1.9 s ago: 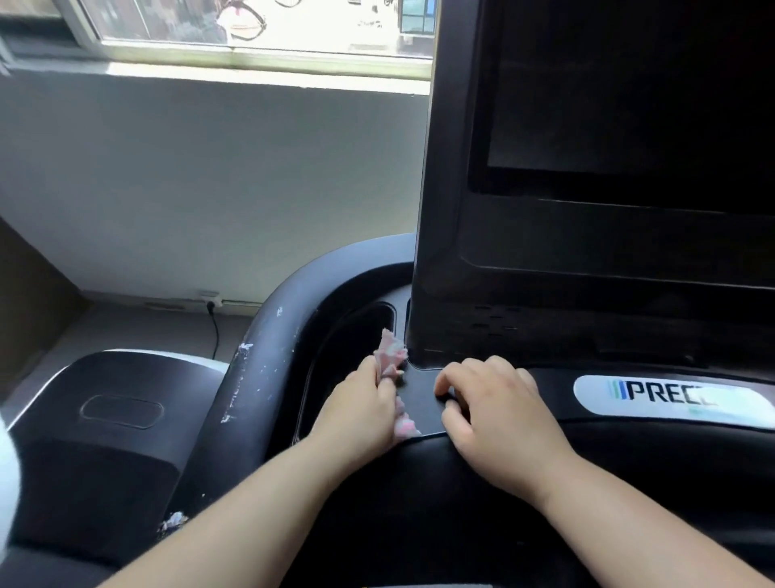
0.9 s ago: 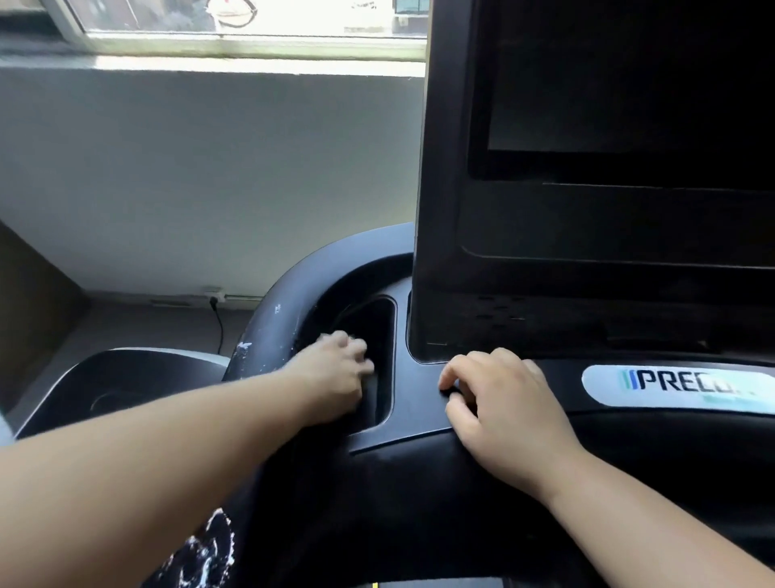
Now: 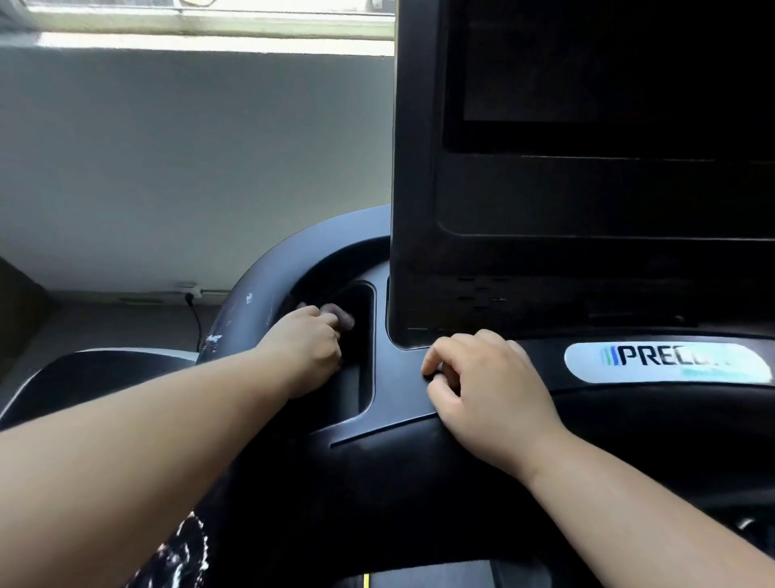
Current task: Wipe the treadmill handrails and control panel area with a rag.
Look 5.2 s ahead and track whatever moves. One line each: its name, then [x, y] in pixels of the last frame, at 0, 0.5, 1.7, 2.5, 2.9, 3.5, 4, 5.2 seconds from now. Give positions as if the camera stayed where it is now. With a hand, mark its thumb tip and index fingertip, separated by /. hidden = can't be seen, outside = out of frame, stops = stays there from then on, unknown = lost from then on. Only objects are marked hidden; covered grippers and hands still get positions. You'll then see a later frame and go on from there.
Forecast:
pink and white rag: [335, 318] [347, 315] [350, 300] [336, 265] [310, 338] [249, 506] [296, 463] [451, 273]
left hand: [339, 356]/[336, 344] [344, 309]/[349, 314] [334, 360]/[326, 352] [328, 287]/[352, 260] unknown
right hand: [437, 375]/[429, 377] [438, 376]/[432, 379] [440, 379]/[432, 380] [438, 377]/[432, 378] [440, 371]/[433, 381] [441, 378]/[431, 386] [439, 377]/[426, 368] [506, 233]/[484, 214]

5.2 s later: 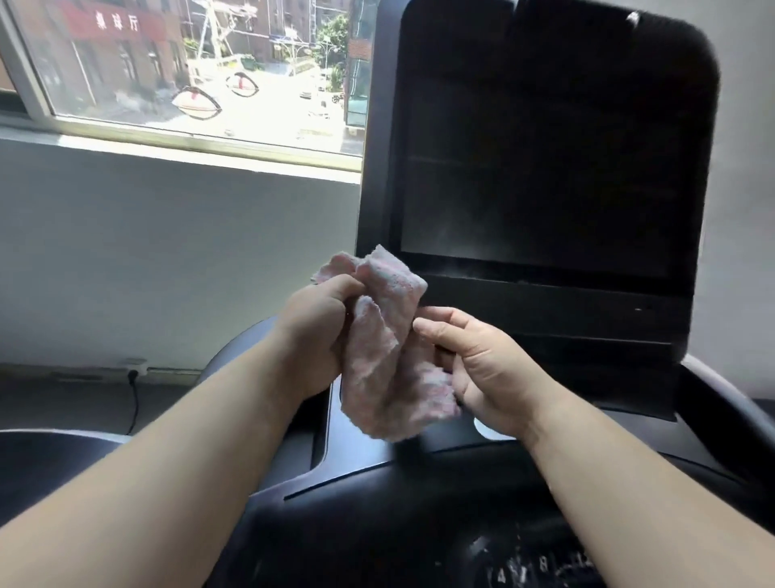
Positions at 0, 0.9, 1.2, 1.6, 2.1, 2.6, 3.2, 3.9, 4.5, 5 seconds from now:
pink and white rag: [384, 348] [648, 439] [734, 526] [430, 539] [296, 533] outside outside [632, 511] [619, 527] [596, 530]
left hand: [367, 291]/[381, 283] [595, 404]/[559, 387] [709, 495]/[693, 455] [395, 482]/[410, 499] [287, 521]/[303, 471] [275, 552]/[273, 519] outside [451, 576]/[449, 509] outside/[479, 570] [454, 564]/[472, 506]
right hand: [413, 324]/[405, 312] [725, 341]/[702, 388] [759, 437]/[750, 442] [531, 460]/[527, 382] [381, 470]/[379, 446] [383, 488]/[378, 464] [510, 489]/[487, 479] [646, 532]/[610, 495] [625, 571]/[606, 547] [615, 570]/[597, 518]

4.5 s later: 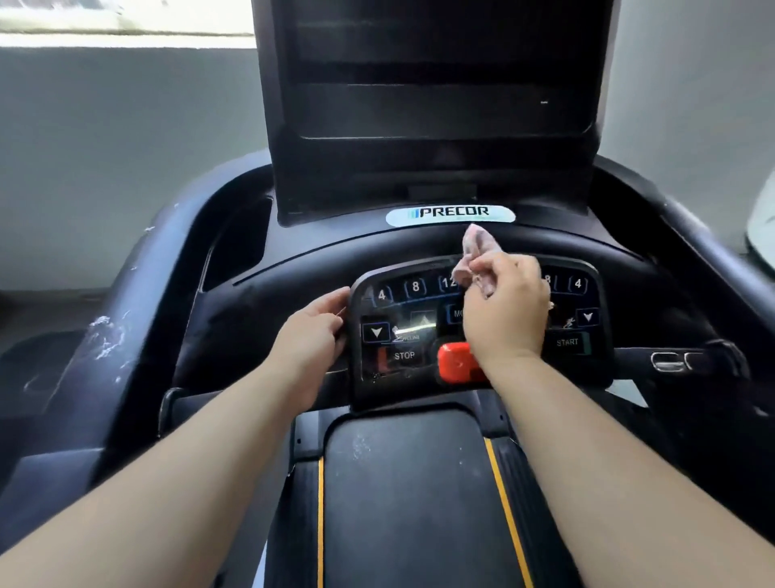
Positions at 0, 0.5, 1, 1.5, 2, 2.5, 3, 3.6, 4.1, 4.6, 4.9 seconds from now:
pink and white rag: [477, 257] [459, 261] [443, 289] [457, 310] [496, 312] [559, 278] [591, 282] [592, 371] [437, 413] [368, 356] [374, 290]
left hand: [337, 333]/[370, 298] [346, 291]/[363, 257] [425, 267]/[435, 241] [426, 278]/[436, 246] [424, 278]/[438, 246] [427, 279]/[437, 246] [419, 280]/[437, 244] [430, 290]/[437, 250] [389, 287]/[414, 255] [331, 307]/[358, 283] [306, 307]/[322, 269]
right hand: [480, 287]/[468, 274] [471, 285]/[460, 253] [460, 309]/[443, 294] [475, 324]/[459, 311] [517, 316]/[500, 303] [570, 286]/[558, 269] [597, 299]/[591, 278] [570, 383]/[579, 362] [455, 401]/[479, 385] [368, 375]/[362, 357] [391, 314]/[373, 292]

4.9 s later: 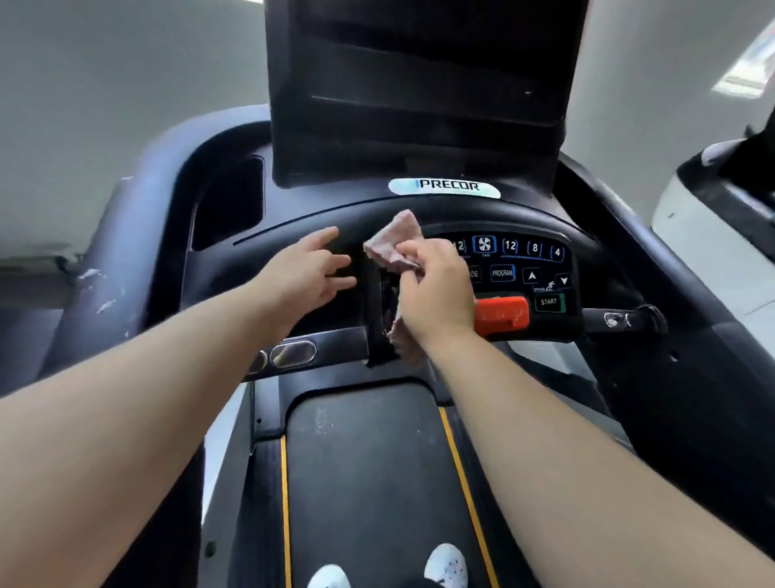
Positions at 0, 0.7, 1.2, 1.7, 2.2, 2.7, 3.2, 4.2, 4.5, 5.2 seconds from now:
pink and white rag: [395, 250] [378, 293] [381, 328] [409, 303] [457, 308] [512, 307] [460, 314] [560, 260] [528, 239] [516, 238]
left hand: [330, 264]/[340, 229] [305, 309]/[327, 270] [336, 319]/[340, 266] [401, 302]/[400, 277] [534, 305]/[551, 291] [521, 315]/[544, 297] [456, 318]/[478, 298] [583, 237]/[578, 249] [552, 206]/[532, 232] [524, 204]/[514, 217]
right hand: [411, 273]/[394, 252] [401, 320]/[382, 298] [397, 343]/[378, 334] [545, 297]/[533, 285] [590, 259]/[595, 241] [575, 234]/[569, 218] [560, 233]/[547, 222] [598, 277]/[582, 269] [609, 271]/[588, 262] [555, 229]/[542, 218]

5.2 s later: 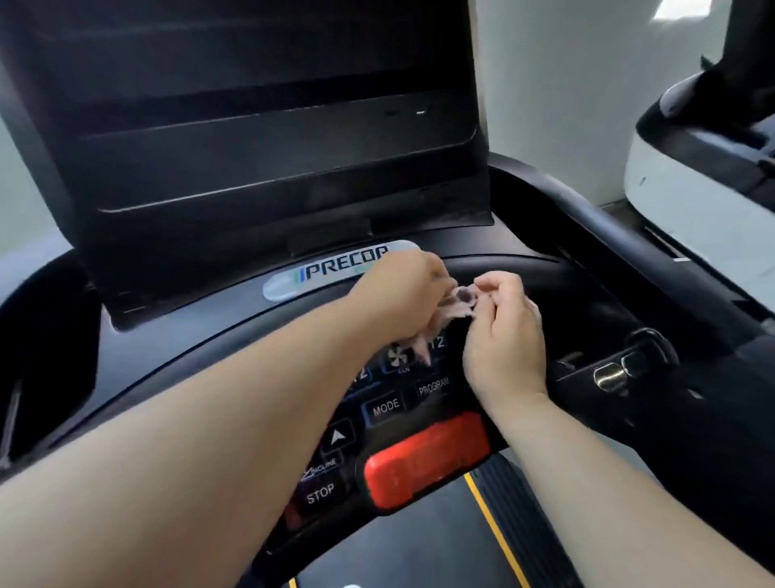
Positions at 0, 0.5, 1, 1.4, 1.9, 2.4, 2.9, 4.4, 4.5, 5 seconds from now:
pink and white rag: [444, 318] [330, 377] [247, 521] [268, 517] outside [313, 572] [332, 562] [535, 459] [564, 451] [533, 385]
left hand: [442, 270]/[436, 288] [343, 339]/[327, 371] [221, 494]/[259, 497] [245, 525]/[244, 472] outside [246, 530]/[252, 477] [252, 533]/[257, 494] [451, 419]/[452, 373] [443, 421]/[446, 376] [472, 373]/[467, 320]
right hand: [492, 297]/[471, 284] [452, 316]/[439, 282] [339, 335]/[323, 329] [328, 338]/[326, 346] [319, 552]/[283, 555] [324, 544]/[312, 551] [353, 526]/[338, 537] [540, 439]/[535, 438] [576, 428]/[559, 410] [536, 312]/[526, 351]

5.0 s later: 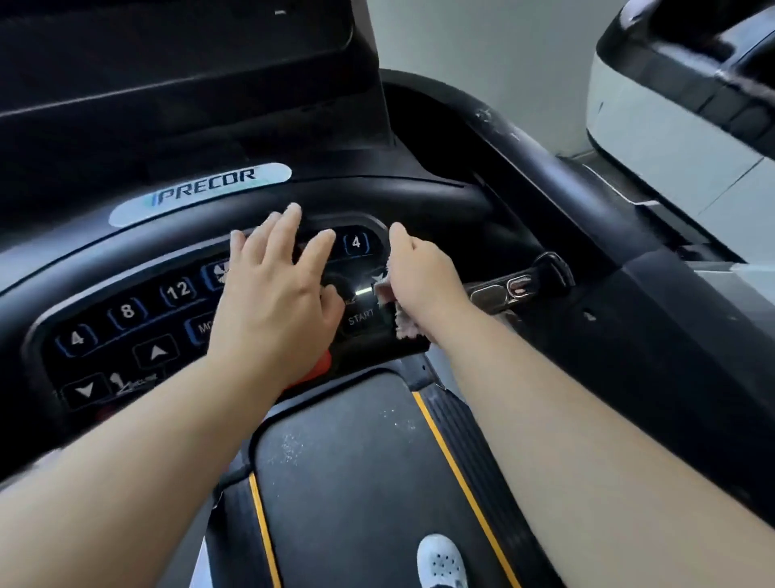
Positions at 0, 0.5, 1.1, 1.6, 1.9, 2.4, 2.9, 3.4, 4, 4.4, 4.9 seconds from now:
pink and white rag: [395, 306] [407, 281] [424, 289] [490, 260] [539, 281] [514, 300] [536, 292] [568, 276] [442, 333] [464, 306] [449, 330]
left hand: [323, 292]/[320, 238] [340, 277]/[313, 251] [343, 281]/[320, 234] [509, 296]/[509, 256] [558, 297]/[539, 291] [492, 312]/[512, 284] [543, 292]/[505, 280] [562, 313]/[567, 266] [427, 276]/[400, 296] [438, 280]/[405, 297] [434, 279]/[411, 296]
right hand: [398, 229]/[386, 270] [406, 261]/[395, 274] [438, 284]/[433, 310] [504, 299]/[476, 257] [651, 282]/[635, 246] [610, 270]/[638, 237] [610, 270]/[641, 238] [581, 247]/[540, 264] [458, 302]/[438, 286] [492, 288]/[482, 283] [460, 298]/[441, 295]

